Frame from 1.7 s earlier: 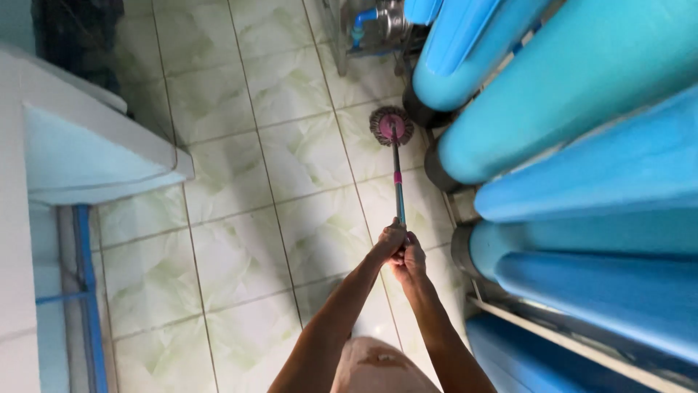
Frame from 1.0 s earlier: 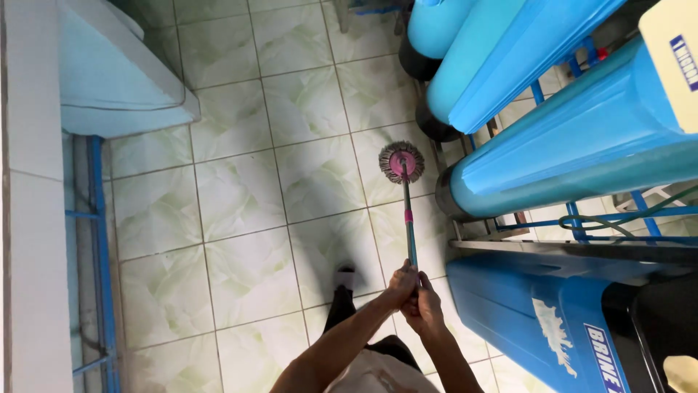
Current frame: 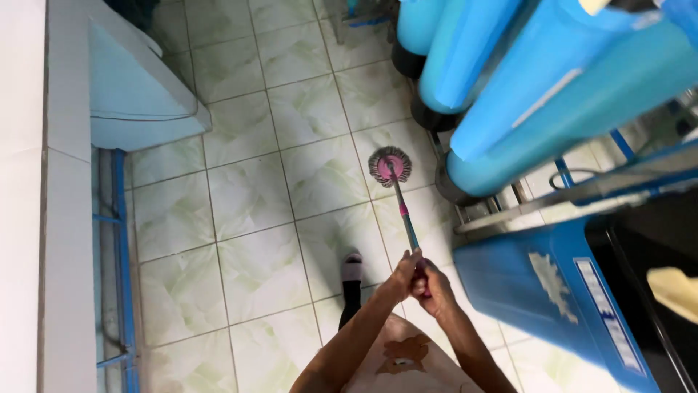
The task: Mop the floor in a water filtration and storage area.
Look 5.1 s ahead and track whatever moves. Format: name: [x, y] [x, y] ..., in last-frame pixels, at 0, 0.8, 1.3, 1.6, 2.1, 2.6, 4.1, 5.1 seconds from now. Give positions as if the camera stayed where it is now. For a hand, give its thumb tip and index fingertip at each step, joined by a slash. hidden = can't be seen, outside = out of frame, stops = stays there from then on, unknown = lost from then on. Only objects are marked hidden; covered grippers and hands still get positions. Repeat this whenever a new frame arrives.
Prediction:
pink spin mop: [402, 209] [410, 143] [412, 176] [418, 177] [422, 219] [424, 218] [397, 292] [354, 294]
left hand: [418, 246]/[417, 249] [427, 193]/[429, 187] [429, 229]/[423, 227] [431, 235]/[432, 233] [430, 276]/[422, 272] [432, 270]/[425, 268] [380, 355]/[382, 334] [335, 369]/[339, 347]
right hand: [422, 259]/[420, 263] [428, 180]/[429, 185] [428, 230]/[420, 226] [430, 229]/[424, 227] [430, 277]/[424, 277] [430, 273]/[422, 275] [382, 322]/[382, 321] [346, 331]/[349, 325]

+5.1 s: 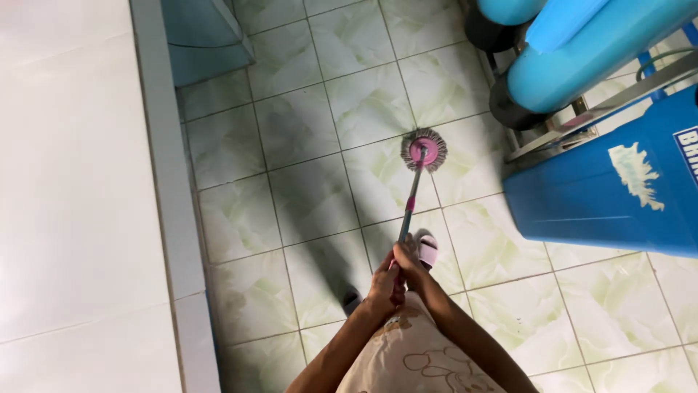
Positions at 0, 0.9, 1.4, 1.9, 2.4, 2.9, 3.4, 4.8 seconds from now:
pink spin mop: [410, 203] [406, 164] [381, 188] [377, 128] [334, 123] [303, 84] [283, 101] [284, 102]
left hand: [397, 264]/[399, 247] [402, 215]/[403, 202] [392, 243]/[394, 239] [388, 177]/[383, 169] [352, 168]/[347, 164] [315, 122]/[314, 116] [301, 132]/[301, 134] [308, 124]/[304, 129]
right hand: [400, 243]/[401, 239] [404, 202]/[407, 199] [387, 226]/[389, 228] [382, 166]/[386, 167] [349, 167]/[355, 158] [317, 124]/[322, 124] [306, 140]/[310, 131] [326, 134]/[320, 125]

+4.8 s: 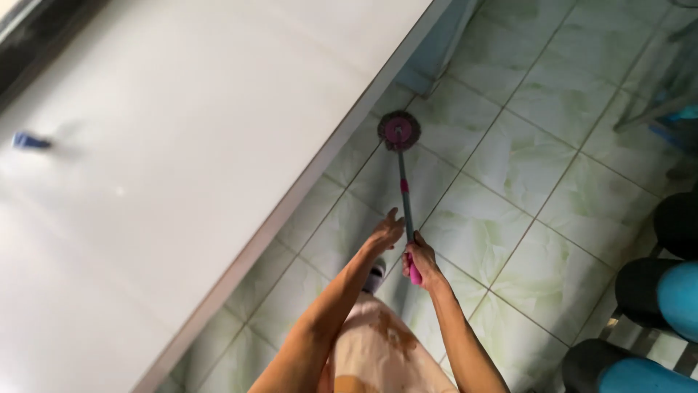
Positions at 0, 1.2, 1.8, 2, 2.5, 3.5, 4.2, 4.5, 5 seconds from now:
pink spin mop: [404, 187] [303, 185] [363, 233] [363, 196] [366, 104] [414, 165] [433, 142] [440, 132] [439, 153]
left hand: [403, 221]/[397, 216] [340, 221]/[343, 223] [391, 299]/[389, 290] [386, 259]/[387, 257] [386, 153]/[387, 156] [419, 226]/[415, 229] [420, 202]/[415, 203] [416, 214]/[416, 212] [418, 220]/[411, 224]
right hand: [408, 249]/[412, 232] [336, 226]/[332, 219] [390, 307]/[391, 291] [385, 264]/[385, 251] [386, 153]/[385, 146] [418, 232]/[418, 225] [414, 201]/[418, 191] [425, 191]/[424, 183] [411, 208]/[414, 198]

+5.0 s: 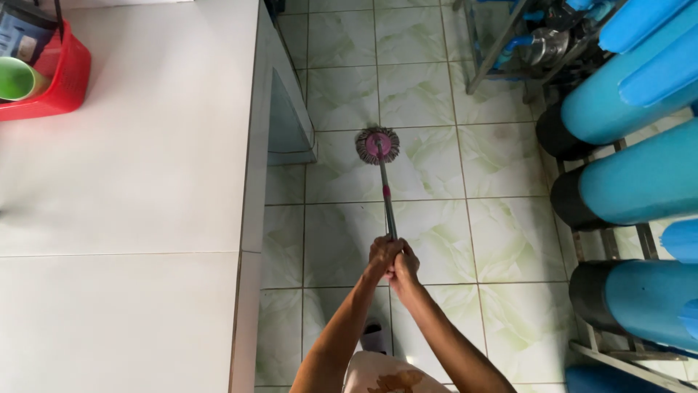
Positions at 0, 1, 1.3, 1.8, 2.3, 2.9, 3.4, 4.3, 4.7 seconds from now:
pink spin mop: [386, 191] [441, 359] [472, 385] [510, 282] outside outside outside outside outside
left hand: [408, 257]/[405, 264] outside outside [511, 352]/[501, 348] outside outside outside outside outside
right hand: [395, 251]/[392, 241] outside outside [500, 350]/[501, 340] outside outside outside outside outside

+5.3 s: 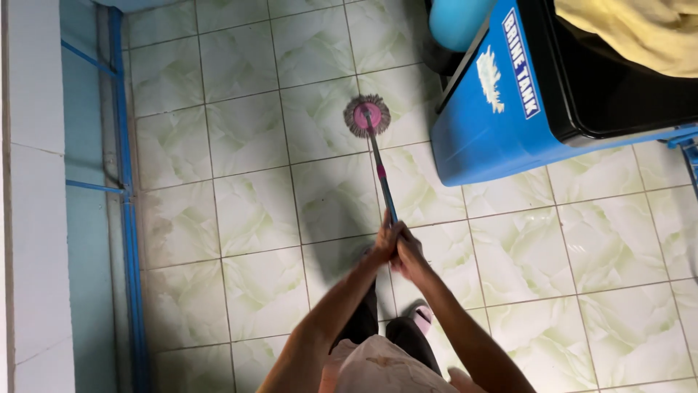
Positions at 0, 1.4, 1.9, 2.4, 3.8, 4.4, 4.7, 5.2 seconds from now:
pink spin mop: [381, 171] [412, 215] [414, 221] [450, 316] [566, 288] [626, 297] [660, 355] [688, 299]
left hand: [402, 228]/[397, 217] [429, 273]/[412, 252] [423, 282]/[413, 267] [468, 386]/[447, 356] [554, 348]/[532, 316] [608, 349]/[585, 323] outside/[629, 388] [689, 363]/[657, 336]
right hand: [398, 230]/[391, 230] [428, 285]/[420, 281] [418, 291]/[415, 285] outside [564, 367]/[559, 356] [622, 371]/[614, 357] outside outside

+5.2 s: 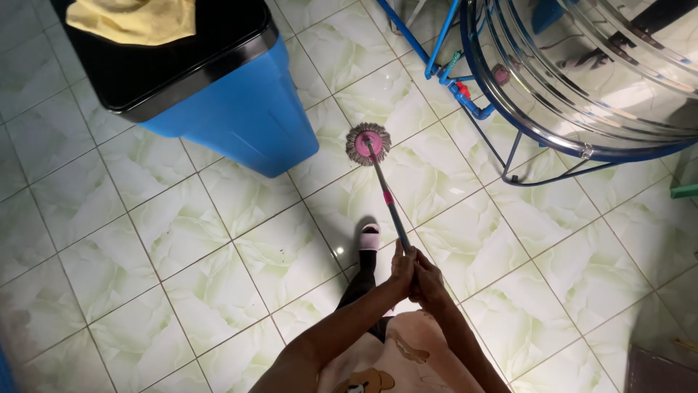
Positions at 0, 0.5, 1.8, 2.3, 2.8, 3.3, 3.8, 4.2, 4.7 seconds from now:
pink spin mop: [388, 196] [375, 114] [387, 140] [354, 94] [369, 58] [395, 80] [397, 88] [398, 95] [403, 111]
left hand: [412, 249]/[400, 238] [397, 161]/[387, 157] [425, 179]/[409, 176] [392, 134]/[381, 134] [397, 105]/[381, 105] [410, 136]/[396, 130] [406, 144]/[393, 138] [404, 149]/[393, 142] [406, 157]/[396, 151]
right hand: [412, 259]/[407, 250] [399, 157]/[392, 152] [436, 182]/[425, 173] [398, 133]/[389, 129] [396, 100]/[390, 97] [403, 117]/[401, 114] [400, 132]/[399, 133] [396, 143]/[398, 142] [400, 158]/[399, 151]

